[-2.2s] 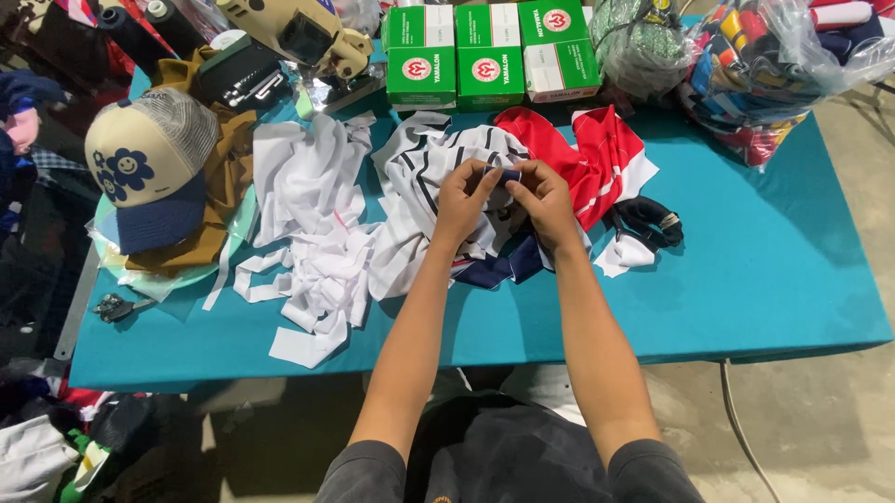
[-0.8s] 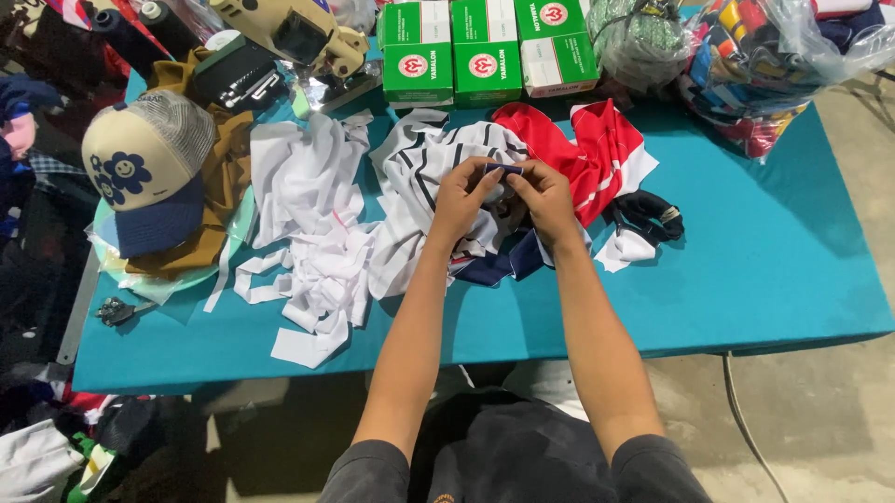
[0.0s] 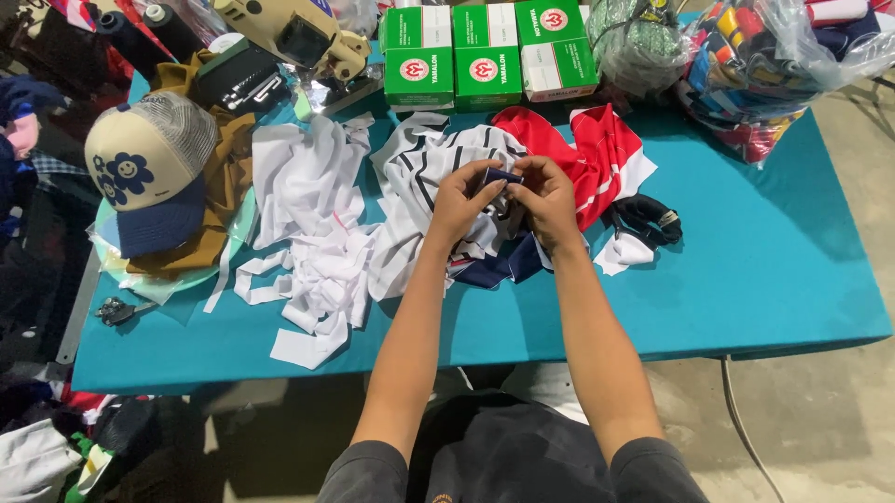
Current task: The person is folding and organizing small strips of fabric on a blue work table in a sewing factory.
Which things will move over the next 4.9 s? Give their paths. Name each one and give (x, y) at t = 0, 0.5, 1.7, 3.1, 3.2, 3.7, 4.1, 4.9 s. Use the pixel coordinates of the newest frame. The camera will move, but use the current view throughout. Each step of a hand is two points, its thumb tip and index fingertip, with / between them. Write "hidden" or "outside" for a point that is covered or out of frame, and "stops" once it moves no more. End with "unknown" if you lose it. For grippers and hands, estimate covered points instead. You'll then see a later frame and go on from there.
navy fabric strip with pale backing: (503, 176) (506, 171) (499, 166) (502, 164) (481, 168) (508, 173) (509, 177) (508, 184)
left hand: (502, 183)/(501, 166) (500, 186)/(490, 170) (489, 167)/(491, 171) (391, 153)/(400, 157) (393, 153)/(398, 153) (506, 178)/(507, 173) stops
right hand: (505, 186)/(517, 164) (534, 164)/(534, 156) (514, 191)/(512, 179) (653, 178)/(649, 166) (666, 178)/(666, 166) (514, 184)/(521, 158) (546, 166)/(526, 154) (529, 181)/(522, 171)

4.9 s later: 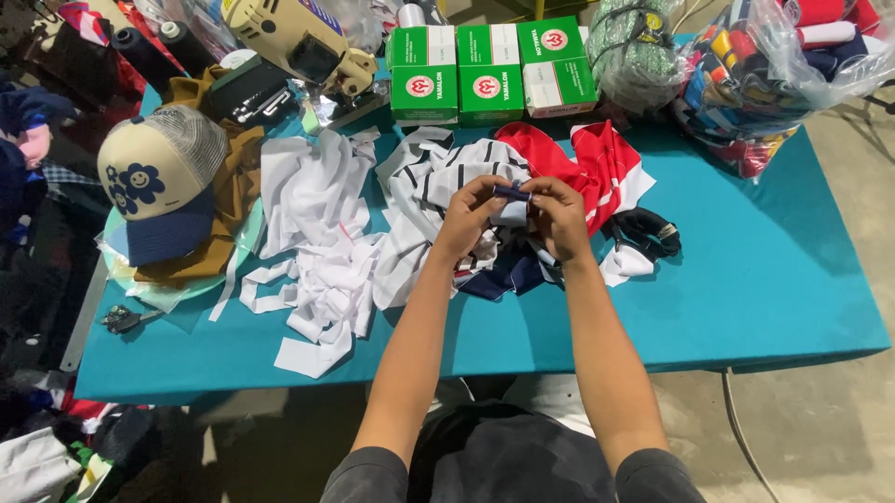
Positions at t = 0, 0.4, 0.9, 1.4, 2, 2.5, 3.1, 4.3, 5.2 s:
right hand: (531, 192)/(524, 182) (524, 191)/(523, 171) (519, 192)/(519, 179) (527, 192)/(520, 181) (517, 192)/(523, 158) (513, 194)/(538, 151) (516, 197)/(525, 160) (524, 196)/(519, 189) (499, 208)/(533, 148)

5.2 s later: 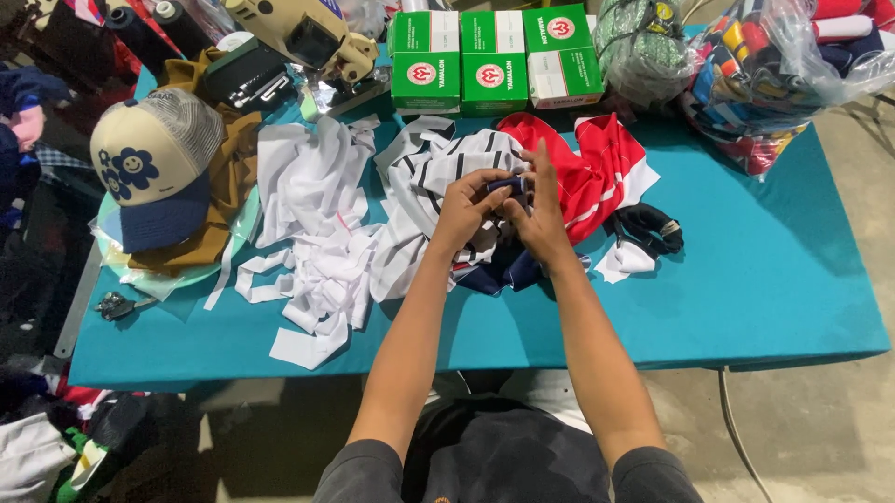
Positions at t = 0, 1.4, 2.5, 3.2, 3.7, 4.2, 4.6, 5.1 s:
navy fabric strip with pale backing: (506, 184) (506, 189) (526, 183) (484, 170) (542, 150) (509, 172) (491, 161) (492, 170)
left hand: (508, 190)/(510, 172) (509, 189)/(506, 167) (527, 193)/(525, 180) (418, 107)/(420, 111) (546, 150)/(545, 140) (463, 101)/(458, 106) (483, 138)/(481, 134) (494, 170)/(495, 159)
right hand: (499, 204)/(535, 143) (516, 213)/(527, 145) (524, 199)/(527, 188) (552, 248)/(555, 252) (570, 221)/(597, 156) (550, 234)/(544, 242) (572, 202)/(559, 214) (517, 169)/(514, 149)

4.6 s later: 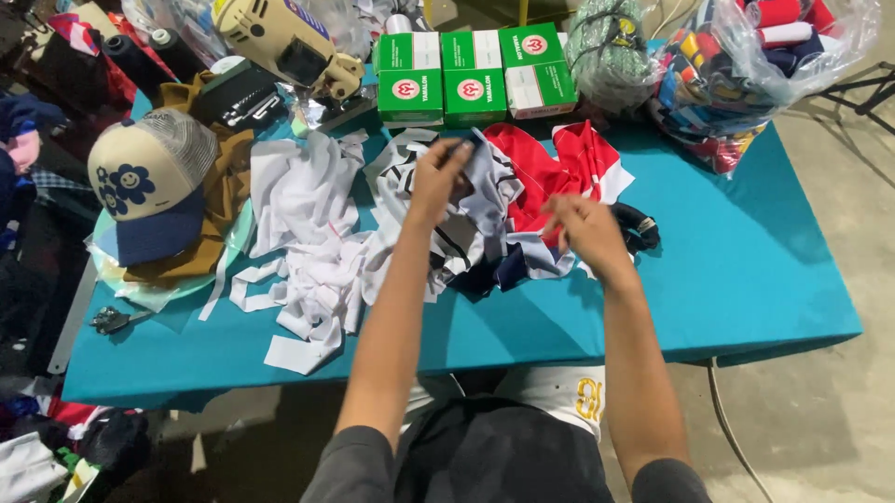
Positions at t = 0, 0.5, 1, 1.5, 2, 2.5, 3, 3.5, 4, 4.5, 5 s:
navy fabric strip with pale backing: (477, 168) (477, 176) (489, 176) (493, 185) (488, 181) (481, 178) (480, 177) (494, 179) (491, 174) stops
left hand: (468, 146)/(466, 143) (480, 176)/(481, 165) (487, 180)/(490, 171) (482, 185)/(494, 171) (489, 181)/(494, 170) (490, 179)/(492, 169) stops
right hand: (553, 201)/(542, 214) (501, 173)/(497, 154) (500, 179)/(496, 166) (509, 179)/(502, 171) (488, 184)/(504, 143) (484, 189)/(494, 150) (496, 184)/(491, 173) (511, 176)/(505, 167) (497, 179)/(501, 159) (507, 172)/(503, 165) (501, 176)/(503, 155)

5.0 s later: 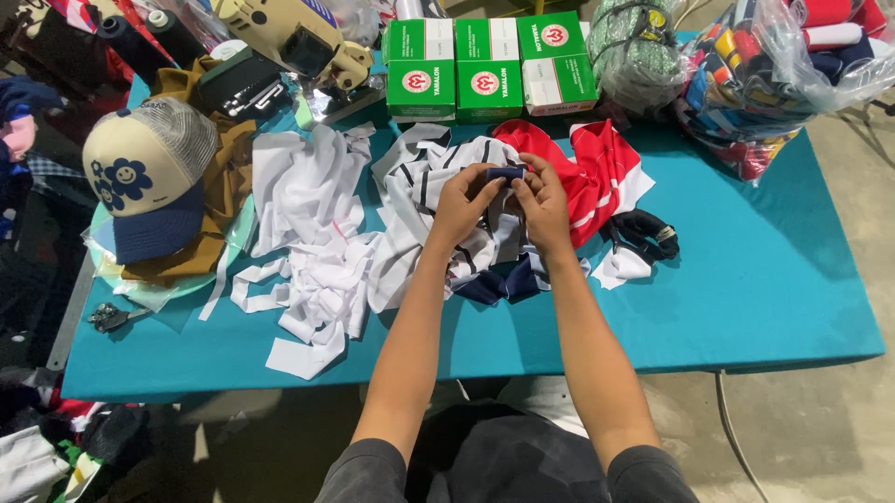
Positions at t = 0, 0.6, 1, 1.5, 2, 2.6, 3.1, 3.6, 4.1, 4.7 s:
right hand: (516, 180)/(520, 157) (521, 188)/(514, 170) (518, 180)/(520, 166) (521, 179)/(519, 166) (519, 181)/(519, 166) (513, 185)/(517, 168) (511, 189)/(516, 166) (511, 182)/(510, 173) (507, 190)/(501, 172) (511, 184)/(510, 175)

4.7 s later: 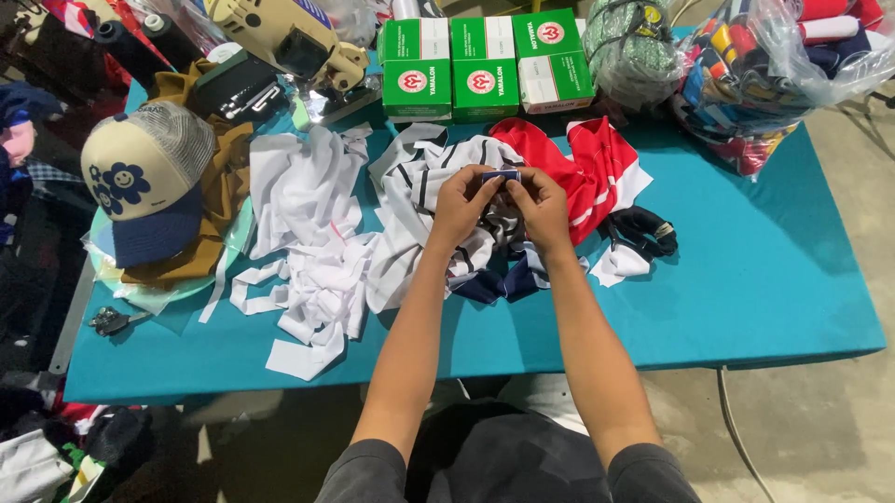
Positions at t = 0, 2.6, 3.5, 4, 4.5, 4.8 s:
navy fabric strip with pale backing: (505, 282) (505, 282) (505, 282) (506, 256) (652, 85) (536, 168)
white fabric with black stripes: (432, 201) (432, 201) (459, 204) (417, 189) (498, 201) (508, 228)
left hand: (494, 181)/(497, 175) (501, 177)/(503, 173) (471, 194)/(461, 164) (423, 159)/(427, 147) (529, 229)/(526, 193) (553, 276)/(579, 235)
right hand: (506, 184)/(505, 174) outside (508, 188)/(521, 173) (535, 231)/(526, 226) (692, 21)/(691, 29) (557, 137)/(542, 116)

